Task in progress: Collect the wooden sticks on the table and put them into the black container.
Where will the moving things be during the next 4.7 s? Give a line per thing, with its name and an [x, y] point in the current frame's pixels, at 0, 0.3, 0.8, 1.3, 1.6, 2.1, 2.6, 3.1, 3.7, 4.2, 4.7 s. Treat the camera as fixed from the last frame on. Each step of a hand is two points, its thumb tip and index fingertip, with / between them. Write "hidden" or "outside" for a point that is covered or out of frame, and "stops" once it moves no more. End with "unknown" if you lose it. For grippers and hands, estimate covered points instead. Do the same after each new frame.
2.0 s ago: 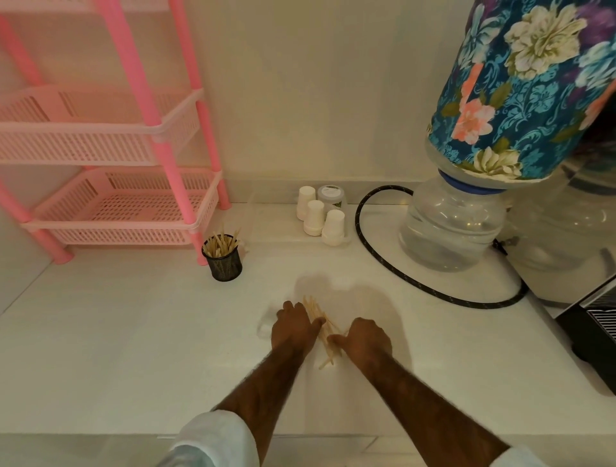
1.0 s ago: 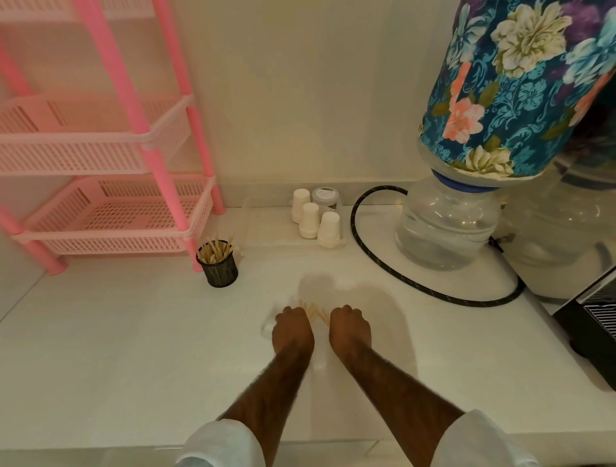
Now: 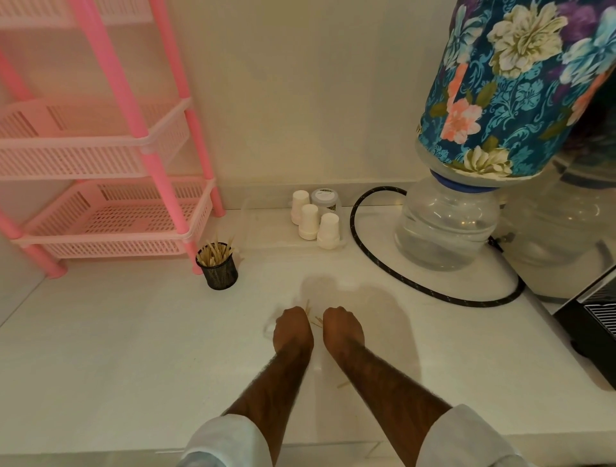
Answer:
bunch of wooden sticks: [307, 312] [311, 315] [304, 312] [298, 309] [290, 303] [295, 305] [283, 290] [274, 293] [235, 282] [186, 229] [200, 237]
bunch of wooden sticks: [321, 322] [319, 324] [323, 319] [328, 312] [329, 309] [332, 312] [324, 306] [319, 301] [286, 279] [227, 229] [219, 230]
left hand: [299, 325]/[299, 320] [298, 325]/[299, 321] [300, 324]/[298, 316] [289, 324]/[294, 321] [282, 317]/[287, 316] [288, 315]/[286, 311] [277, 299]/[285, 302] [269, 293]/[281, 292] [230, 282]/[239, 279] [183, 231]/[191, 227] [195, 237]/[202, 236]
right hand: [332, 327]/[330, 324] [331, 326]/[329, 319] [333, 320]/[331, 319] [337, 319]/[335, 323] [339, 318]/[335, 324] [339, 320]/[338, 324] [333, 315]/[330, 319] [322, 307]/[315, 308] [282, 278]/[279, 283] [225, 230]/[223, 229] [217, 231]/[217, 229]

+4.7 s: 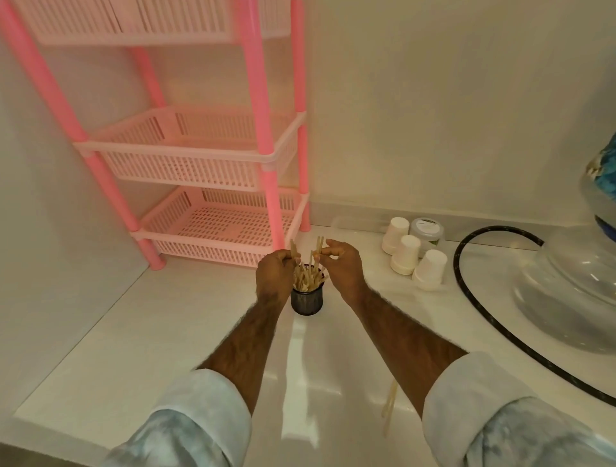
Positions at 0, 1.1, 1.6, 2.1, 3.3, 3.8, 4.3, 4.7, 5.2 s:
pair of wooden sticks: [390, 405] [390, 405] [390, 405] [408, 386] [413, 397] [392, 379] [370, 360] [361, 358] [365, 360]
single wooden stick: outside outside outside outside [451, 457] [433, 418] hidden hidden hidden
left hand: [293, 259]/[298, 258] [288, 260]/[292, 253] [373, 352]/[363, 349] [388, 395]/[392, 392] [398, 398]/[395, 390] [382, 387]/[385, 382] [357, 373]/[363, 378] [350, 370]/[355, 374] [350, 374]/[358, 378]
right hand: [316, 257]/[315, 253] [324, 260]/[323, 257] [424, 340]/[420, 343] outside/[473, 458] [477, 451]/[465, 443] [448, 425]/[441, 423] [400, 402]/[400, 404] [399, 409]/[396, 406] [409, 425]/[404, 420]

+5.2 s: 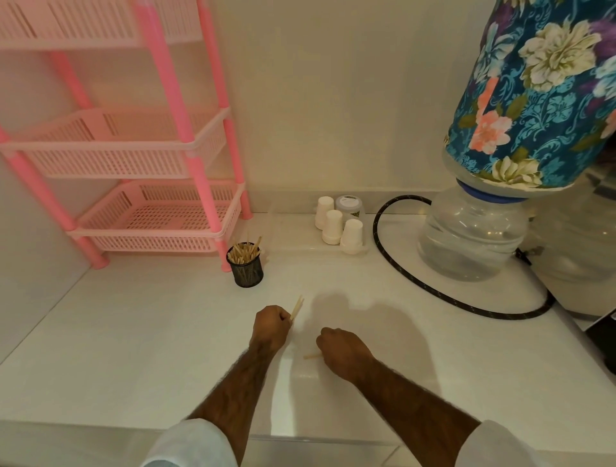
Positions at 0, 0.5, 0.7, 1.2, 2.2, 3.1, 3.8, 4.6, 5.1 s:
pair of wooden sticks: [295, 310] [300, 310] [304, 310] [306, 312] [264, 270] [233, 241] hidden hidden hidden
single wooden stick: hidden [330, 329] [328, 334] [322, 346] [301, 281] [246, 242] hidden hidden hidden
single wooden stick: [315, 356] [315, 356] [315, 356] [315, 356] [315, 356] [315, 356] [315, 356] [343, 341] [334, 337]
left hand: [284, 323]/[291, 325] [289, 323]/[295, 326] [292, 324]/[297, 327] [293, 326]/[299, 330] [256, 272]/[260, 271] [232, 246]/[232, 245] [243, 247]/[248, 239] [318, 327]/[315, 330] [320, 334]/[319, 333]
right hand: [331, 352]/[329, 350] [344, 335]/[337, 330] [339, 343]/[339, 345] [335, 350]/[331, 340] [300, 280]/[295, 243] [248, 230]/[245, 234] [288, 248]/[282, 245] [366, 340]/[362, 338] [345, 334]/[347, 338]

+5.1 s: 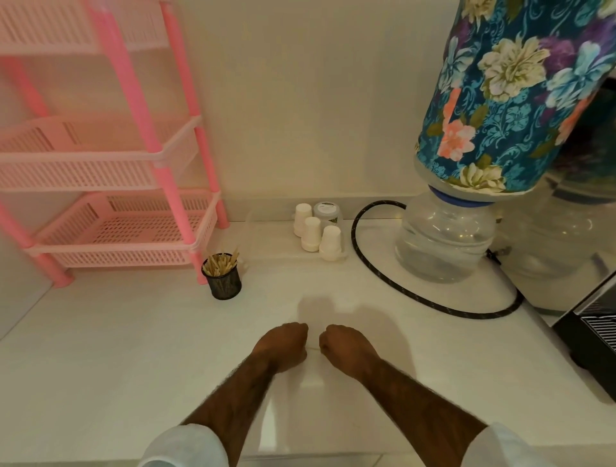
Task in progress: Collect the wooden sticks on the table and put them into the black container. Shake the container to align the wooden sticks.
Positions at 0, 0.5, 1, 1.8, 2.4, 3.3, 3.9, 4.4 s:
black mesh container: [222, 278] [222, 278] [222, 278] [219, 275] [221, 277] [245, 276] [306, 273] [312, 272]
single wooden stick: [314, 349] [285, 332] [276, 305] [228, 238] [219, 251] hidden hidden hidden
left hand: [300, 345]/[299, 344] [279, 329]/[279, 329] [273, 307]/[274, 304] [228, 280]/[200, 260] [227, 289]/[206, 265] [224, 288]/[231, 268] [256, 283]/[269, 260] [276, 273]/[290, 256]
right hand: [326, 343]/[328, 347] [289, 334]/[290, 333] [279, 313]/[273, 311] [237, 222]/[232, 220] [224, 246]/[220, 250] [230, 293]/[248, 267] [286, 289]/[308, 261] [302, 287]/[318, 255]

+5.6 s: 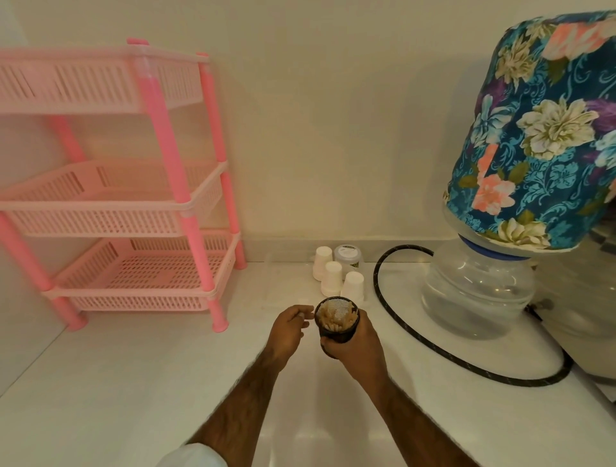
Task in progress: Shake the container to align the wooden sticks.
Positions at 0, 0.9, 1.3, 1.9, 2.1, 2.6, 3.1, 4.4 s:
black mesh container: [337, 323] [337, 316] [325, 318] [325, 323] [324, 319] [332, 315] [323, 315] [328, 318]
left hand: [300, 315]/[313, 312] [340, 368]/[325, 320] [339, 349]/[323, 311] [338, 353]/[325, 314] [340, 348]/[323, 311] [335, 360]/[316, 312] [329, 340]/[322, 310] [348, 362]/[329, 323]
right hand: [317, 341]/[341, 309] [323, 340]/[339, 301] [307, 345]/[328, 299] [310, 347]/[328, 303] [308, 340]/[333, 302] [315, 334]/[340, 296] [304, 340]/[332, 296] [317, 339]/[329, 296]

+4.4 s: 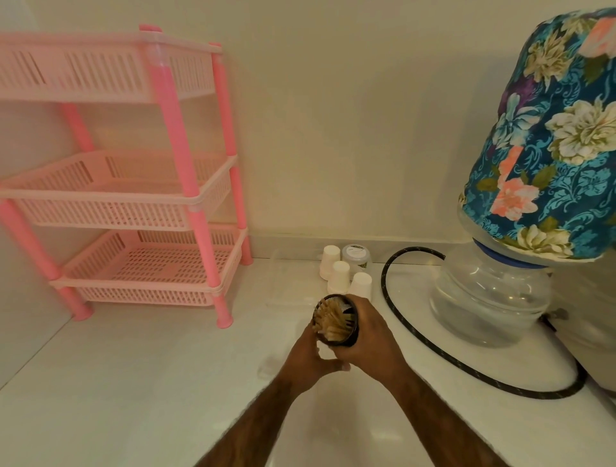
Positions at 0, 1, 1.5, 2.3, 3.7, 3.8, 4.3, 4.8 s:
black mesh container: [336, 321] [339, 325] [338, 331] [352, 324] [359, 314] [353, 318] [350, 320] [355, 317]
left hand: [355, 366]/[336, 325] [350, 367]/[336, 328] [349, 369]/[335, 329] [362, 369]/[351, 329] [367, 345]/[348, 308] [370, 344]/[350, 307] [354, 350]/[341, 293] [351, 360]/[325, 294]
right hand: [324, 342]/[338, 298] [326, 352]/[342, 301] [329, 354]/[344, 307] [329, 353]/[350, 306] [332, 332]/[363, 296] [327, 330]/[363, 299] [334, 350]/[358, 309] [329, 342]/[361, 302]

